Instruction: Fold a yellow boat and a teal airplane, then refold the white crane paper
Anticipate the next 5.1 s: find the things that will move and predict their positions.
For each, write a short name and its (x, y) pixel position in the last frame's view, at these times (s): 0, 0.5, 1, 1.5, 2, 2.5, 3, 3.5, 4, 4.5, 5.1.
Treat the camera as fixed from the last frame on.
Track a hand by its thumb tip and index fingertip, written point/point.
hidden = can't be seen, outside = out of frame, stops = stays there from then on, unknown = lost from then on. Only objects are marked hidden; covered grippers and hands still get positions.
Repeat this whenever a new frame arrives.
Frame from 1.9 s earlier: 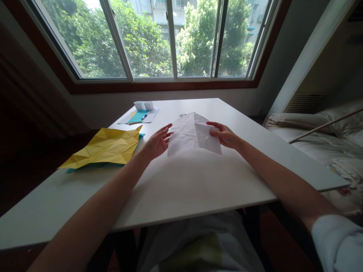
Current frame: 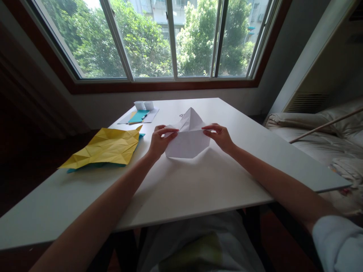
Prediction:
white origami paper: (189, 137) (190, 147) (192, 152) (193, 150) (192, 150) (188, 157) (186, 152) (199, 157) (194, 155) stops
left hand: (177, 133)/(177, 130) (186, 140)/(186, 138) (190, 142)/(189, 141) (191, 142)/(188, 141) (189, 138)/(186, 139) (190, 143)/(185, 138) (185, 141)/(180, 135) (188, 158)/(193, 155) (193, 159)/(187, 154) (194, 161)/(186, 153) (192, 158)/(185, 154)
right hand: (204, 132)/(202, 129) (204, 131)/(202, 129) (202, 135)/(201, 133) (199, 140)/(194, 135) (198, 139)/(195, 132) (195, 141)/(191, 143) (196, 143)/(195, 138) (202, 145)/(198, 143) (192, 156)/(187, 148) (192, 162)/(189, 147) (193, 165)/(192, 144)

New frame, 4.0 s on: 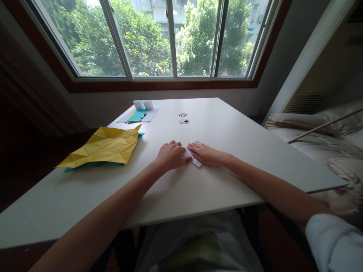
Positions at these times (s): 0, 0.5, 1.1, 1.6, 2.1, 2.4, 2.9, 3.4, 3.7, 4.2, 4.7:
white origami paper: (193, 154) (193, 155) (193, 154) (196, 154) (197, 154) (193, 150) (188, 146) (197, 151) stops
left hand: (192, 158)/(186, 154) (193, 160)/(186, 152) (191, 158)/(185, 153) (192, 160)/(185, 152) (192, 159)/(185, 152) (190, 157)/(179, 153) (184, 151)/(177, 153) (195, 162)/(201, 161) (191, 157)/(194, 150) stops
right hand: (191, 155)/(186, 148) (191, 161)/(188, 146) (192, 164)/(191, 144) (199, 169)/(197, 141) (201, 168)/(200, 142) (206, 163)/(204, 138) (198, 154)/(195, 153) (201, 151)/(200, 145) (201, 151)/(204, 143) (203, 148)/(205, 144) (203, 151)/(200, 149)

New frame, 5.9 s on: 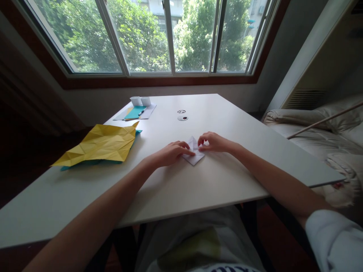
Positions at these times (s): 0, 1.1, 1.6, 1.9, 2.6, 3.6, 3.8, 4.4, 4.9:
white origami paper: (193, 151) (197, 152) (188, 147) (186, 148) (191, 150) stops
left hand: (180, 153)/(195, 155) (180, 154)/(196, 157) (177, 150)/(190, 149) (175, 146)/(185, 140) (179, 149)/(186, 151) (186, 153)/(189, 148) stops
right hand: (199, 150)/(199, 147) (196, 138)/(199, 138) (196, 143)/(195, 144) (196, 149)/(192, 151) (199, 145)/(196, 146) (206, 144)/(199, 143) (206, 144)/(200, 144) (205, 142)/(198, 143) (206, 146)/(197, 147)

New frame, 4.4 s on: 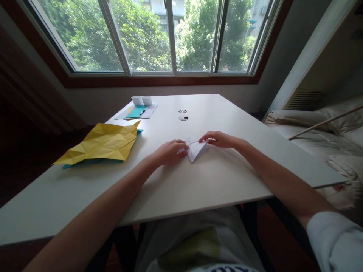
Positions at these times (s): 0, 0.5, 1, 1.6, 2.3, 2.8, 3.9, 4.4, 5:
right hand: (206, 142)/(200, 143) (207, 145)/(199, 147) (200, 152)/(194, 156) (200, 144)/(195, 136) (197, 139)/(197, 136) (197, 144)/(197, 144) (196, 161)/(195, 145) (197, 163)/(192, 144) (201, 147)/(196, 146)

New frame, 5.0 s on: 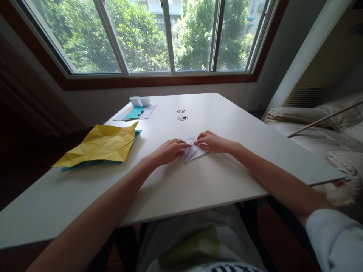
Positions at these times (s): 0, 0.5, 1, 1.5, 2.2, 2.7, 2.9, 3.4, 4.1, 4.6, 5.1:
white origami paper: (193, 150) (193, 149) (190, 149) (190, 149) (190, 149) (191, 149) (191, 150) (191, 144) (191, 143) (187, 139) (191, 134)
left hand: (184, 152)/(192, 148) (188, 156)/(189, 152) (179, 149)/(178, 148) (182, 151)/(177, 150) (181, 146)/(182, 148) (182, 147)/(181, 148) (182, 147)/(180, 144) (183, 145)/(179, 142) (184, 141)/(183, 136) (181, 138)/(178, 131) (180, 137)/(180, 136)
right hand: (198, 147)/(194, 146) (196, 146)/(191, 140) (197, 147)/(196, 148) (195, 146)/(195, 146) (195, 145)/(197, 146) (195, 146)/(198, 142) (195, 145)/(197, 141) (194, 134)/(198, 134) (196, 132)/(200, 132) (194, 139)/(191, 132) (198, 135)/(198, 134)

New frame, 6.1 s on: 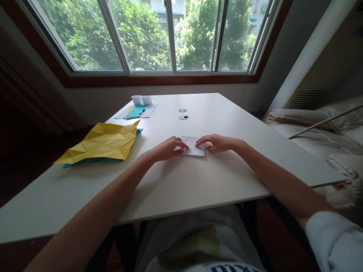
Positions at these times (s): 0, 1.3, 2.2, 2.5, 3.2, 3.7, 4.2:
left hand: (184, 151)/(189, 150) (185, 160)/(191, 151) (191, 163)/(199, 162) (191, 166)/(201, 164) (173, 147)/(177, 145) (177, 143)/(178, 139) (186, 149)/(185, 143)
right hand: (209, 148)/(195, 148) (202, 145)/(199, 147) (200, 143)/(199, 142) (200, 143)/(197, 140) (197, 154)/(195, 155) (194, 158)/(187, 157) (200, 143)/(202, 141)

